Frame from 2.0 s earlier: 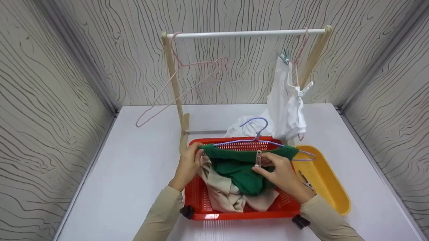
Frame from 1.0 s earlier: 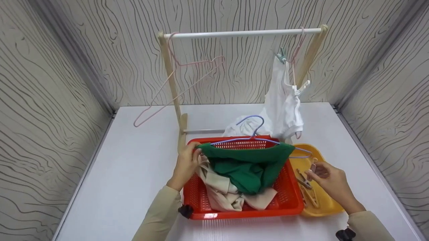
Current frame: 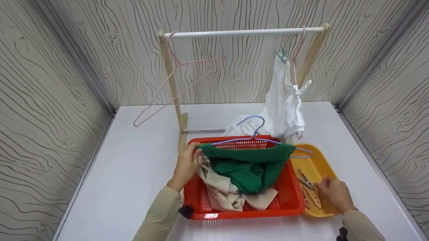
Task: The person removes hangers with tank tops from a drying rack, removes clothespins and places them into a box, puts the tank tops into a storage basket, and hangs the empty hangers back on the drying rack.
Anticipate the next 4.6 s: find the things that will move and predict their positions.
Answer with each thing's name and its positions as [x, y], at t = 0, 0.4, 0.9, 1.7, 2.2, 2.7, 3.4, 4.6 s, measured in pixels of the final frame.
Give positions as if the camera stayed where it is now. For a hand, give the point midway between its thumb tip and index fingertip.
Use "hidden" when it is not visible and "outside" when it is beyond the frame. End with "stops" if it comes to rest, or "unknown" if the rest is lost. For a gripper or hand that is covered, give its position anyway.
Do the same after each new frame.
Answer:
right hand: [323, 190] [330, 198] [331, 196] [325, 187] [318, 179] [312, 172] [304, 164] [292, 157]

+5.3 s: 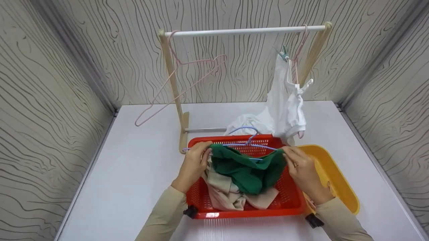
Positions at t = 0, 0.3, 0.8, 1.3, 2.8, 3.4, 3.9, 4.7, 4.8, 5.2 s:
blue wire hanger: [248, 146] [245, 146] [244, 146] [240, 143] [237, 141] [239, 142] [245, 147] stops
right hand: [287, 158] [285, 159] [287, 159] [303, 157] [293, 173] [301, 166] [307, 159] [302, 162] [302, 162] [306, 165]

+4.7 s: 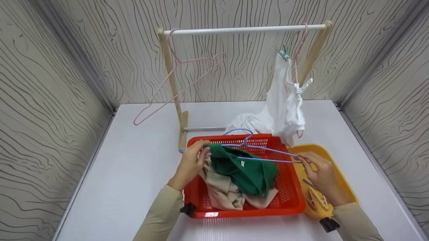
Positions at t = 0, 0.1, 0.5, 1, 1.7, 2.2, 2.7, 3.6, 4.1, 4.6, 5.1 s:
blue wire hanger: [244, 148] [244, 148] [245, 150] [258, 149] [279, 145] [285, 135] [272, 137] [253, 107] [249, 85] [252, 65] [250, 62]
left hand: [217, 152] [217, 152] [214, 152] [208, 151] [203, 152] [208, 163] [212, 169] [219, 166] [224, 167] [220, 167] [219, 169]
right hand: [301, 162] [301, 162] [306, 164] [320, 167] [343, 168] [345, 165] [332, 166] [314, 146] [304, 125] [298, 108] [290, 103]

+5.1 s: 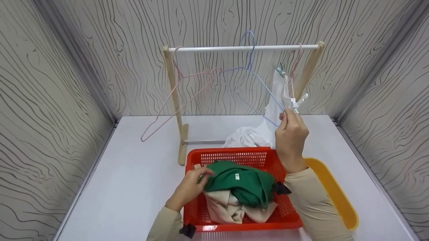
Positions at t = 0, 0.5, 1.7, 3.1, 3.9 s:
blue wire hanger: [249, 78] [244, 80] [231, 86] stops
white hooked clothespin: [300, 101] [300, 101] [300, 101] [302, 101] [312, 101]
left hand: [218, 182] [215, 181] [222, 174] [220, 176] [220, 178]
right hand: [287, 117] [277, 119] [263, 129] [303, 124] [314, 129]

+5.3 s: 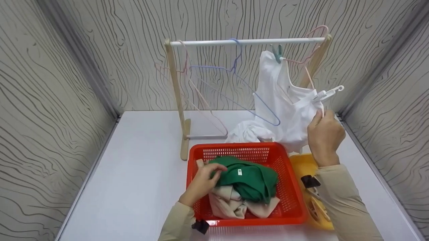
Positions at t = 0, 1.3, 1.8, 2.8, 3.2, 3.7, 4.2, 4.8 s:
white tank top: [284, 109] [279, 111] [273, 114] [277, 116] [275, 113] [277, 130] [275, 140] [275, 140]
pink wire hanger: [305, 66] [301, 74] [295, 79] [302, 79] [302, 78] [306, 88] [308, 96] [305, 96]
teal clothespin: [278, 54] [273, 57] [266, 61] [274, 60] [274, 58] [276, 68] [279, 78] [275, 78]
white hooked clothespin: [326, 94] [319, 107] [313, 111] [320, 113] [320, 112] [325, 121] [327, 127] [324, 128]
left hand: [230, 177] [272, 157] [283, 152] [272, 136] [269, 125] [283, 145] [276, 174] [248, 154]
right hand: [326, 120] [316, 131] [312, 136] [316, 136] [316, 136] [322, 145] [325, 150] [324, 150]

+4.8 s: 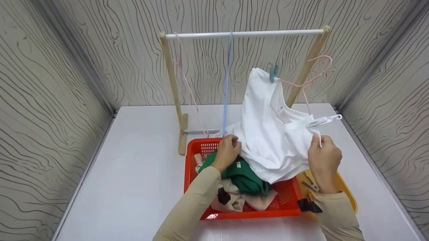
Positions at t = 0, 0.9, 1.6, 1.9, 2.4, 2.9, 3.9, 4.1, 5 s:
white tank top: [273, 134] [271, 136] [274, 134] [276, 136] [273, 143] stops
pink wire hanger: [302, 89] [299, 91] [304, 91] [303, 94] [297, 97] [297, 97] [290, 97] [292, 97] [296, 96]
teal clothespin: [273, 72] [269, 75] [274, 73] [275, 77] [269, 85] [269, 83] [260, 84] stops
left hand: [246, 148] [251, 143] [257, 127] [268, 139] [268, 178] [252, 156] [241, 143] [240, 138] [257, 133]

